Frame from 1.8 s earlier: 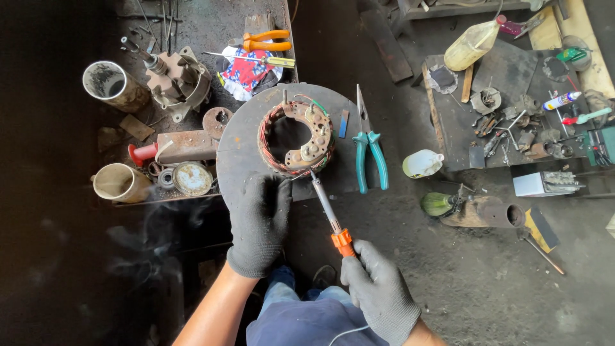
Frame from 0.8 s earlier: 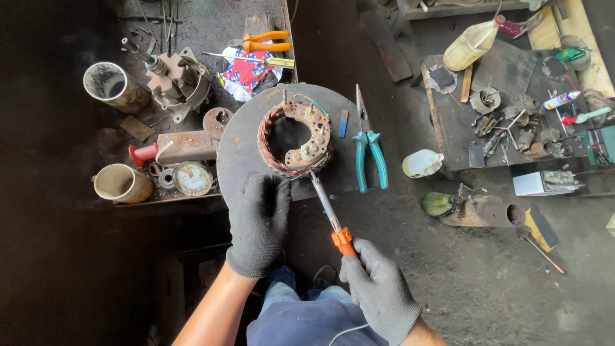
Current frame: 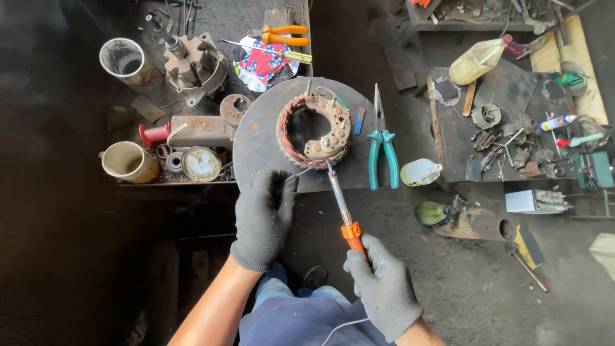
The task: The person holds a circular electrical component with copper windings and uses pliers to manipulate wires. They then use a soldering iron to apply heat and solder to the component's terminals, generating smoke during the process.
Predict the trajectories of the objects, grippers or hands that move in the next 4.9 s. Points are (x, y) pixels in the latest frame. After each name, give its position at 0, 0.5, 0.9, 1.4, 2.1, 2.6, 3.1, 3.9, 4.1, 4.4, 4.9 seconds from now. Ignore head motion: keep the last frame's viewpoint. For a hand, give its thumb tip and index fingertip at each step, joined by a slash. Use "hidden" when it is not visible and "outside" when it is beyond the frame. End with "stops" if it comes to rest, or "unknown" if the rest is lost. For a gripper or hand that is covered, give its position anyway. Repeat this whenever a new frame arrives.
coil of thin solder wire: (301, 173) (304, 171) (304, 171) (307, 167) (305, 167) (295, 185) (216, 125) (230, 135) (234, 138) (241, 143) (285, 180)
left hand: (293, 182)/(286, 181) (295, 176)/(292, 180) (295, 176)/(292, 179) (297, 170)/(298, 171) (296, 169)/(296, 180) (292, 190)/(288, 206) (207, 135)/(211, 140) (214, 108)/(216, 109) (209, 102)/(207, 109) (231, 151)/(229, 161) (274, 189)/(273, 198)
right hand: (355, 253)/(347, 238) (355, 252)/(347, 251) (355, 252)/(348, 254) (355, 252)/(348, 255) (356, 253)/(350, 263) (355, 251)/(353, 266) (356, 249)/(353, 263) (354, 249)/(347, 253) (354, 250)/(350, 260) (354, 251)/(359, 272) (355, 246)/(356, 263)

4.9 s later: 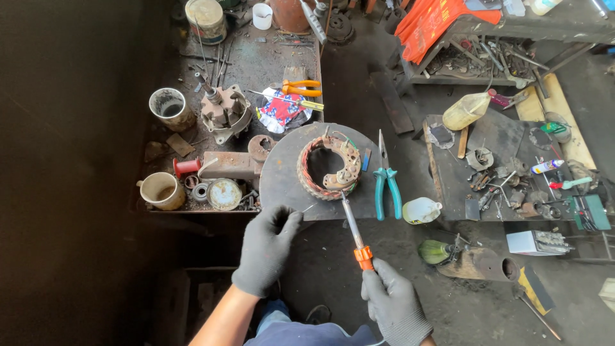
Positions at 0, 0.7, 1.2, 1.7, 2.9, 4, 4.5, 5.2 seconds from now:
coil of thin solder wire: (307, 209) (329, 198) stops
left hand: (298, 216)/(297, 224) (322, 203)/(317, 221) (322, 202)/(318, 221) (322, 202)/(316, 220) (324, 202)/(317, 218) stops
right hand: (367, 272)/(368, 288) (365, 272)/(365, 284) (367, 273)/(364, 289) (371, 270)/(354, 271) (376, 265)/(353, 267) (375, 265)/(353, 267) (372, 265)/(353, 266) (369, 273)/(366, 285)

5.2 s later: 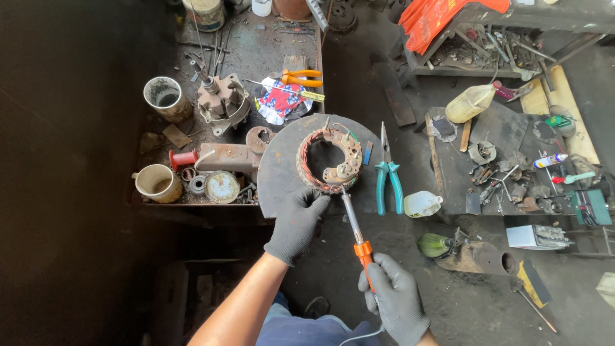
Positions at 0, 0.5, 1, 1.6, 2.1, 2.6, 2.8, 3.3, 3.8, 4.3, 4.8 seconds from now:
soldering iron with orange handle: (362, 248) (362, 248) (362, 248) (362, 248) (362, 249) (363, 249) (363, 249) (371, 258) (370, 258) (367, 253) (363, 251)
right hand: (370, 268)/(367, 279) (369, 267)/(365, 279) (369, 266)/(361, 268) (369, 268)/(368, 285) (369, 269)/(364, 279) (370, 271)/(362, 270) (371, 271)/(368, 284) (382, 274)/(359, 272) (380, 286)/(370, 286) (376, 283)/(367, 257) (372, 280)/(378, 246)

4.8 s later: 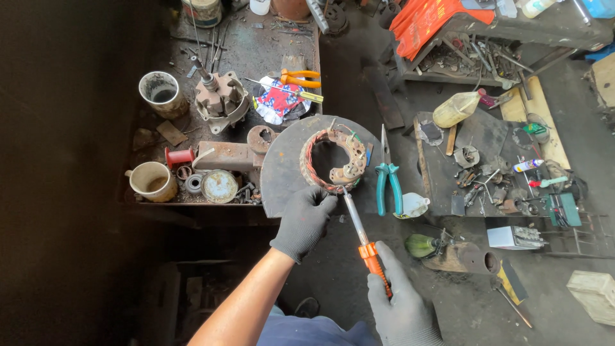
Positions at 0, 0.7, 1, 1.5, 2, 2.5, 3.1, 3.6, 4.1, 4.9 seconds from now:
soldering iron with orange handle: (367, 250) (364, 247) (363, 247) (363, 248) (363, 249) (364, 250) (364, 251) (368, 255) (347, 255) (272, 166)
coil of thin solder wire: (339, 194) (338, 194) (338, 194) (338, 194) (335, 194) (323, 197) (321, 195) (320, 191) (288, 186) (232, 207)
left hand: (333, 198)/(322, 211) (334, 195)/(321, 210) (335, 194)/(323, 209) (334, 193)/(326, 211) (330, 197)/(333, 203) (321, 203)/(322, 213) (319, 201)/(319, 214) (317, 196)/(323, 198) (286, 189)/(281, 201) (220, 217)/(239, 196)
right hand: (376, 278)/(382, 245) (377, 284)/(363, 252) (375, 284)/(362, 252) (375, 286)/(362, 251) (375, 286)/(364, 252) (376, 285)/(366, 253) (376, 288)/(367, 254) (383, 295)/(373, 255) (361, 287)/(355, 253) (268, 205)/(266, 175)

